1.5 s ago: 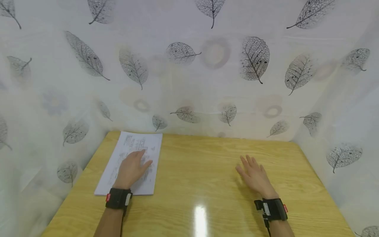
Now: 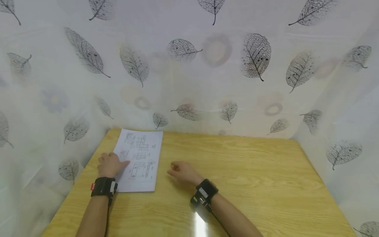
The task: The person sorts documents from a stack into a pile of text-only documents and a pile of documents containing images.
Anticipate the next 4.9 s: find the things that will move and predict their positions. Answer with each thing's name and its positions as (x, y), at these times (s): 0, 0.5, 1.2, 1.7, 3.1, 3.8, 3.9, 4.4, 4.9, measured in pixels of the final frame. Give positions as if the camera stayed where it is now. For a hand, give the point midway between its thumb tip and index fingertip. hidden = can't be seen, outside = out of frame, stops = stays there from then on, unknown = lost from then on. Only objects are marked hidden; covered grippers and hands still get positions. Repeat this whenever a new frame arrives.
technical drawing document: (135, 159) (137, 159) (149, 161) (150, 164) (197, 157) (216, 158) (218, 158) (225, 161) (233, 166)
left hand: (119, 162) (116, 161) (126, 160) (131, 161) (175, 158) (193, 159) (195, 158) (203, 159) (211, 166)
right hand: (169, 169) (155, 167) (160, 162) (166, 159) (210, 155) (230, 160) (232, 160) (243, 165) (254, 171)

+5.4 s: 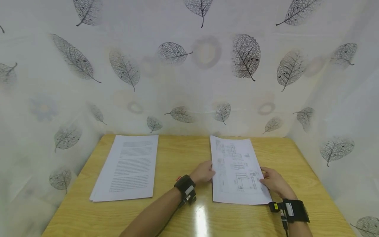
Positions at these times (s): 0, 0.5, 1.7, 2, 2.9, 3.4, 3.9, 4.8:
left hand: (216, 169) (219, 176) (205, 176) (199, 170) (155, 159) (129, 161) (114, 171) (115, 170)
right hand: (261, 175) (268, 175) (234, 166) (209, 165) (167, 171) (155, 170) (150, 173) (150, 171)

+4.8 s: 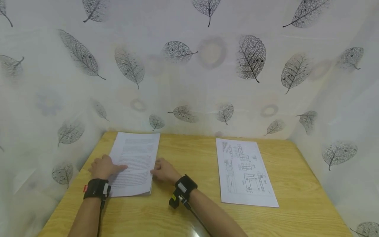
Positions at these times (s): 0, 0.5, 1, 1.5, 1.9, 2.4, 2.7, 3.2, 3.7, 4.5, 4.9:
text-only document: (131, 163) (134, 163) (136, 162) (146, 157) (163, 154) (182, 161) (189, 166) stops
left hand: (117, 167) (117, 163) (117, 157) (125, 149) (142, 152) (159, 169) (167, 173) (165, 175) (166, 176) (164, 177) (153, 169)
right hand: (152, 169) (151, 171) (152, 171) (164, 165) (181, 164) (201, 169) (207, 171) (210, 168) (208, 171) (199, 173) (179, 174)

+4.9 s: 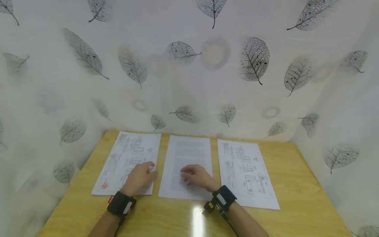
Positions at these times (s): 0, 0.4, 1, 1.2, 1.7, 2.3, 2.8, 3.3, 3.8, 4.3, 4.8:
technical drawing document with red stamp: (131, 162) (131, 162) (131, 162) (131, 162) (132, 162) (133, 162) (137, 161) (137, 161) (135, 163) (135, 162) (138, 157)
left hand: (155, 169) (135, 168) (122, 170) (120, 169) (114, 169) (112, 166) (119, 165) (117, 167) (110, 169) (105, 166) (107, 162)
right hand: (181, 174) (165, 173) (156, 172) (152, 174) (151, 175) (152, 173) (151, 171) (154, 169) (153, 172) (156, 167) (154, 171)

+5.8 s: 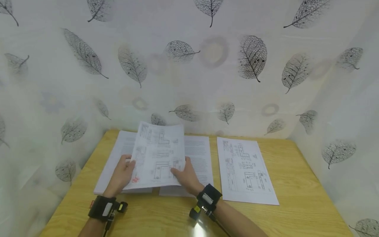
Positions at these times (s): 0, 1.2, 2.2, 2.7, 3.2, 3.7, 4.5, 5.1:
technical drawing document with red stamp: (158, 156) (199, 154) (226, 160) (237, 164) (245, 165) (247, 168) stops
left hand: (132, 159) (179, 162) (205, 168) (215, 172) (222, 173) (226, 171) (225, 174) (221, 171)
right hand: (174, 163) (217, 161) (247, 164) (258, 168) (268, 174) (273, 177) (271, 178) (268, 172)

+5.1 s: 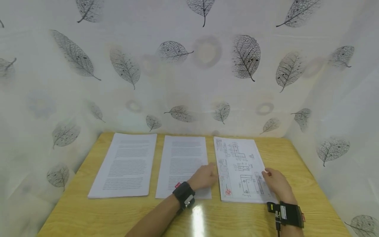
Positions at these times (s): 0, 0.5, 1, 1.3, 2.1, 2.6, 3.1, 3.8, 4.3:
left hand: (217, 172) (204, 174) (181, 164) (171, 164) (125, 167) (107, 178) (106, 177) (109, 175) (111, 168)
right hand: (265, 172) (243, 172) (211, 167) (191, 168) (148, 185) (142, 187) (144, 186) (147, 178) (148, 174)

